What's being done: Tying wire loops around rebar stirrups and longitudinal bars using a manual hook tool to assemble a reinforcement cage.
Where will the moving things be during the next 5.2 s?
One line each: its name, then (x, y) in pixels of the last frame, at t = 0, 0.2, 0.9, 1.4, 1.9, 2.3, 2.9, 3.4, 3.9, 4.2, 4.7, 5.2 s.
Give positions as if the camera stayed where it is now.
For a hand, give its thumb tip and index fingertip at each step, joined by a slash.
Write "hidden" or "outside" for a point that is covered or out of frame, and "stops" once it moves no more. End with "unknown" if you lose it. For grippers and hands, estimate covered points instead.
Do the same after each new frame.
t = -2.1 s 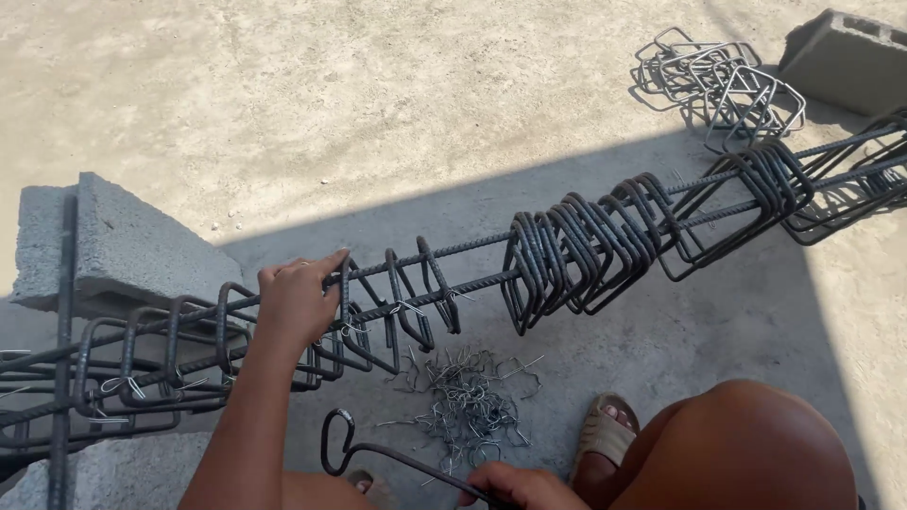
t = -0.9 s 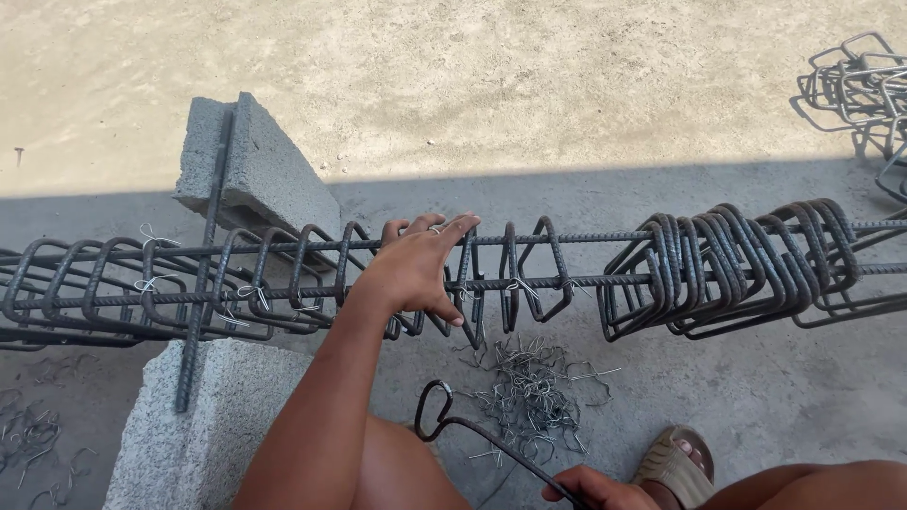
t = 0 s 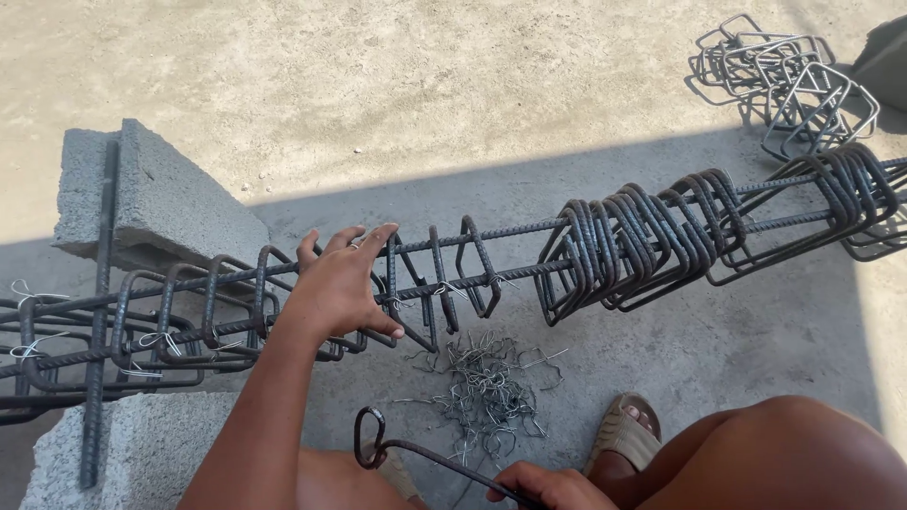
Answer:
metal hook tool with looped end: (432, 456) (433, 455) (475, 394) (623, 289) (496, 336) (455, 357) (433, 375) (419, 360) (526, 314) (516, 336) (536, 327) (509, 312)
left hand: (398, 342)/(389, 226) (400, 340)/(385, 225) (393, 340)/(391, 220) (369, 306)/(368, 224) (380, 351)/(366, 234) (362, 341)/(347, 227) (331, 272)/(342, 238) (345, 275)/(351, 237) (386, 259)/(390, 233) (405, 263)/(409, 224) (397, 261)/(394, 226) (383, 262)/(390, 230)
right hand: (510, 507)/(494, 493) (507, 507)/(494, 493) (547, 469)/(528, 448) (634, 397)/(635, 335) (566, 421)/(546, 369) (553, 421)/(510, 382) (541, 432)/(484, 398) (521, 423)/(459, 386) (566, 404)/(559, 348) (552, 414)/(546, 366) (561, 419)/(563, 367) (530, 403)/(530, 354)

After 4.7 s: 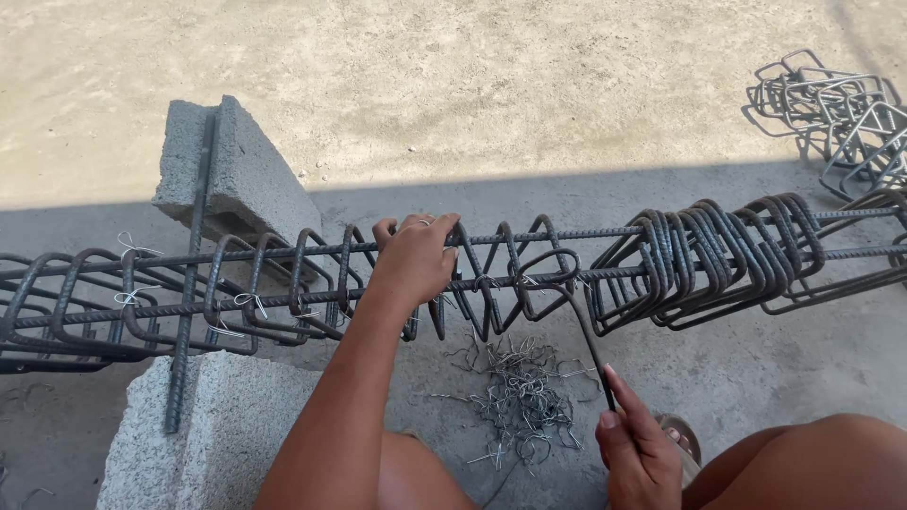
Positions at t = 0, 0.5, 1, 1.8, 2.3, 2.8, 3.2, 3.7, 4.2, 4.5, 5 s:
metal hook tool with looped end: (585, 329) (562, 311) (563, 288) (551, 317) (556, 317) (541, 313) (551, 316) (560, 313) (575, 304) (559, 314) (593, 319)
left hand: (453, 252)/(452, 218) (439, 252)/(447, 223) (423, 243)/(426, 209) (438, 249)/(439, 223) (439, 251)/(439, 225) (440, 254)/(451, 215) (456, 264)/(469, 215) (475, 304)/(480, 221) (481, 320)/(479, 220) (474, 311)/(475, 220) (419, 276)/(409, 201)
right hand: (605, 421)/(610, 371) (577, 401)/(579, 354) (584, 378)/(580, 329) (576, 403)/(571, 357) (578, 402)/(577, 355) (571, 397)/(564, 349) (580, 396)/(574, 350) (587, 395)/(584, 345) (593, 391)/(593, 340) (586, 390)/(582, 341) (612, 404)/(610, 353)

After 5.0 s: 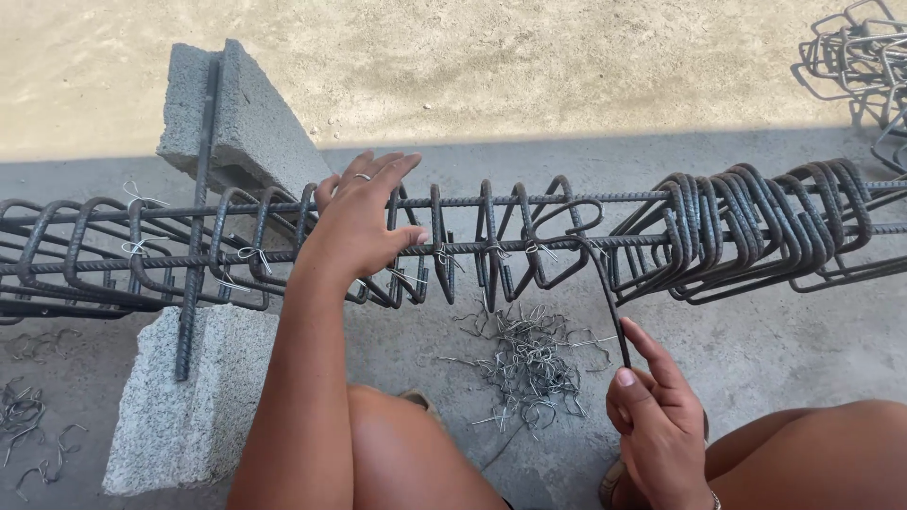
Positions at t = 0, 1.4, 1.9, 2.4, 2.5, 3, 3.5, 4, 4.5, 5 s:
metal hook tool with looped end: (607, 288) hidden hidden (795, 153) (781, 161) (731, 193) (595, 232) (554, 219) (590, 202) (590, 229)
left hand: (425, 239)/(416, 159) (208, 213)/(217, 188) (126, 208)/(140, 177) (306, 198)/(304, 183) (360, 209)/(355, 187) (482, 261)/(484, 197) (407, 212)/(410, 177) (493, 229)/(504, 214) (479, 276)/(488, 192) (480, 274)/(489, 193)

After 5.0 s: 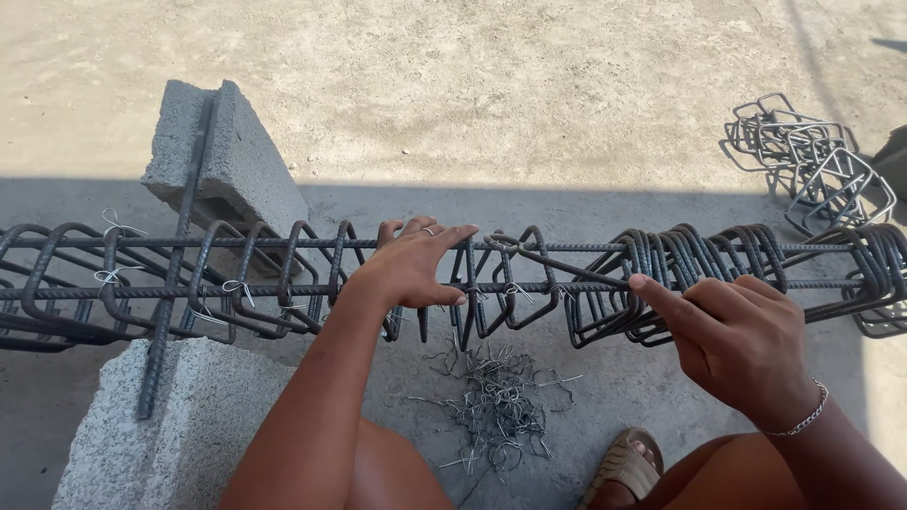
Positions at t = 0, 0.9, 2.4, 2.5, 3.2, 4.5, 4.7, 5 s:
metal hook tool with looped end: (564, 266) (578, 324) (542, 324) (537, 325) (535, 258) (554, 323) (546, 317) (552, 282)
left hand: (458, 304)/(470, 228) (461, 293)/(467, 230) (401, 245)/(397, 198) (395, 248)/(389, 203) (347, 217)/(356, 202) (442, 297)/(440, 284) stops
right hand: (678, 296)/(635, 282) (680, 390)/(634, 354) (631, 376)/(590, 347) (629, 379)/(591, 356) (610, 307)/(574, 280) (569, 404)/(568, 359) (562, 403)/(562, 358) (567, 358)/(566, 316)

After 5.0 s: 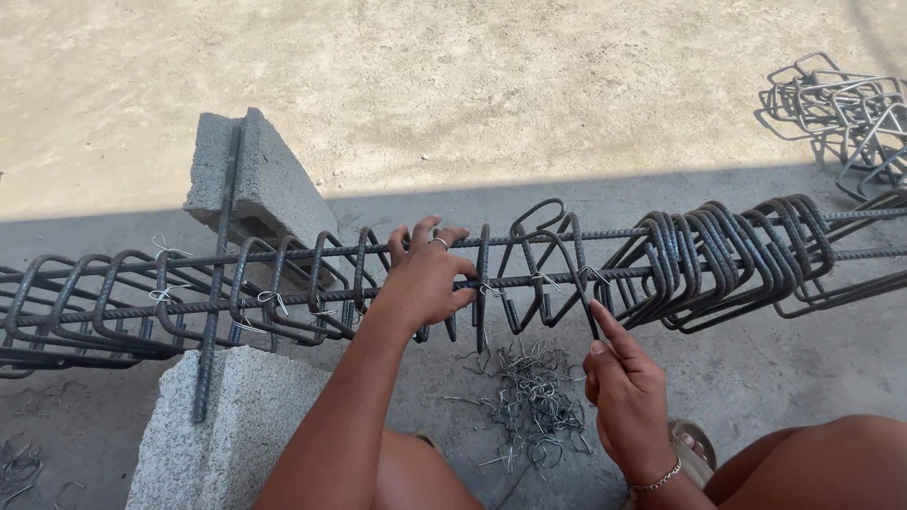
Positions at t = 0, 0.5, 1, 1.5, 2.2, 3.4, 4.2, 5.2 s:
metal hook tool with looped end: (574, 272) (577, 250) (571, 280) (557, 320) (611, 292) (575, 307) (668, 290) (612, 307)
left hand: (469, 296)/(469, 283) (473, 295)/(469, 285) (471, 294)/(466, 279) (471, 293)/(462, 231) (474, 295)/(489, 232) (471, 298)/(484, 225) (451, 280)/(436, 213) (502, 315)/(482, 219)
right hand: (596, 348)/(591, 305) (588, 328)/(586, 288) (594, 365)/(591, 321) (599, 395)/(586, 353) (622, 384)/(623, 339) (594, 395)/(593, 349) (705, 381)/(694, 338) (657, 382)/(639, 341)

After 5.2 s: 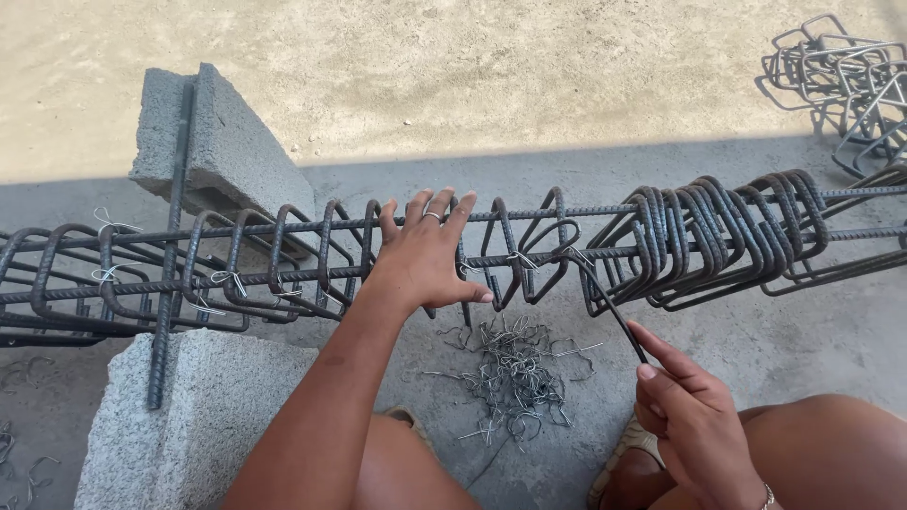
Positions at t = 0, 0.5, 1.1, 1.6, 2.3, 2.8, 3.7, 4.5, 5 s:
metal hook tool with looped end: (602, 293) (599, 295) (640, 280) (584, 303) (616, 276) (614, 237) (602, 265) (595, 288) (678, 255)
left hand: (488, 301)/(468, 197) (484, 277)/(483, 207) (487, 278)/(480, 209) (485, 273)/(480, 206) (483, 275)/(478, 208) (483, 273)/(478, 206) (481, 274)/(477, 202) (448, 294)/(449, 198) (440, 244)/(434, 177)
right hand: (646, 373)/(628, 329) (635, 376)/(622, 333) (667, 376)/(660, 325) (617, 388)/(606, 341) (640, 369)/(633, 319) (635, 321)/(628, 275) (631, 356)/(622, 308) (626, 379)/(618, 330) (701, 359)/(697, 305)

